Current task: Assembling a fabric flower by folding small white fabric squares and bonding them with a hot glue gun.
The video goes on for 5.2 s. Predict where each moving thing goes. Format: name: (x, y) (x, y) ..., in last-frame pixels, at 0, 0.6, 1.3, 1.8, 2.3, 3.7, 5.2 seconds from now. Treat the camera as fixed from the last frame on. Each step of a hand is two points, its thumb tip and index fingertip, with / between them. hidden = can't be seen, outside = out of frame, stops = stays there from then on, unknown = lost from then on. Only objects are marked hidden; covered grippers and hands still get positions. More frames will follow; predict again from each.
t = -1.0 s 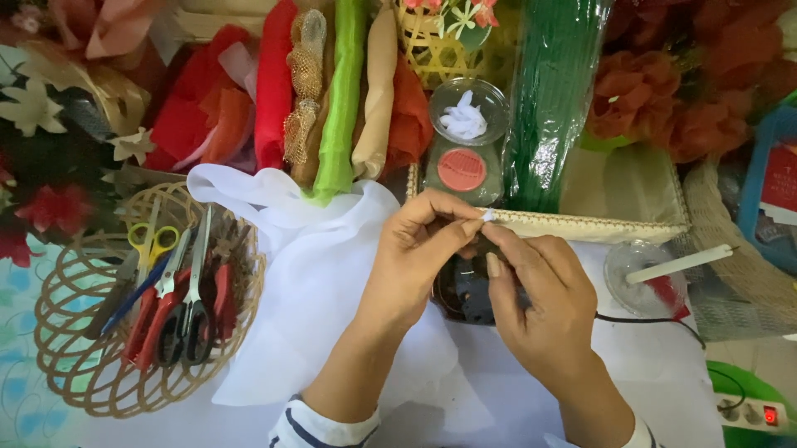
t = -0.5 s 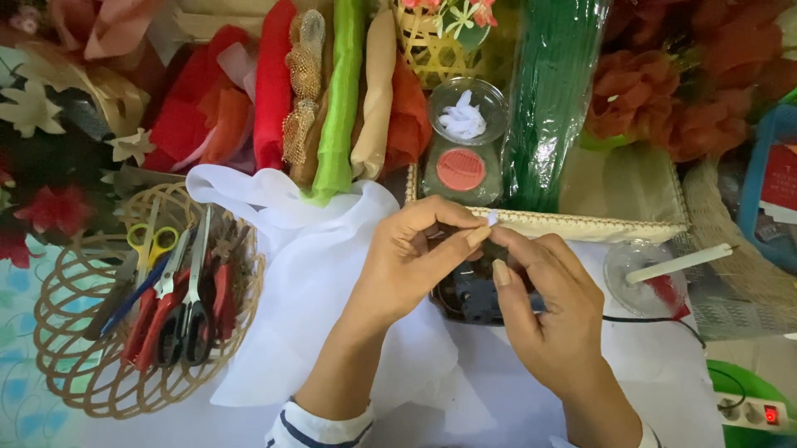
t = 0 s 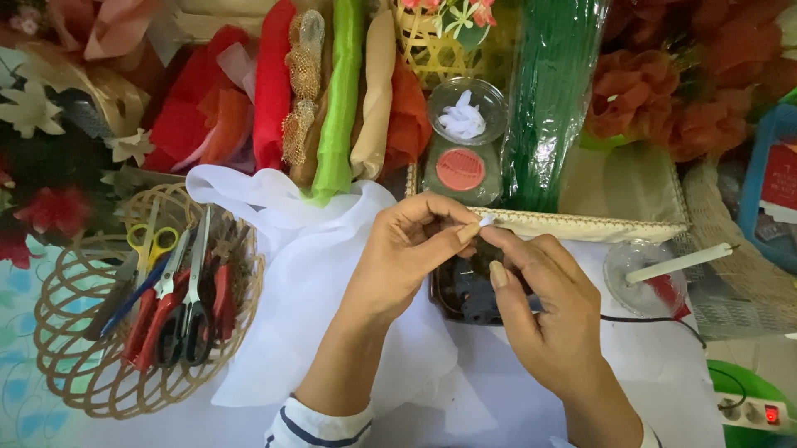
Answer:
small folded white fabric piece: (487, 220) (487, 217) (484, 219) (487, 224) (481, 222) hidden (484, 238)
left hand: (472, 229)/(473, 223) (473, 224)/(473, 220) (470, 223)/(466, 220) (474, 227)/(465, 223) (468, 223)/(462, 222) (462, 245)/(474, 243) (473, 238)/(475, 236)
right hand: (501, 268)/(489, 229) (503, 270)/(491, 224) (542, 255)/(546, 250) (564, 248)/(566, 259) (585, 235)/(586, 230) (537, 248)/(530, 249) (522, 253)/(514, 245)

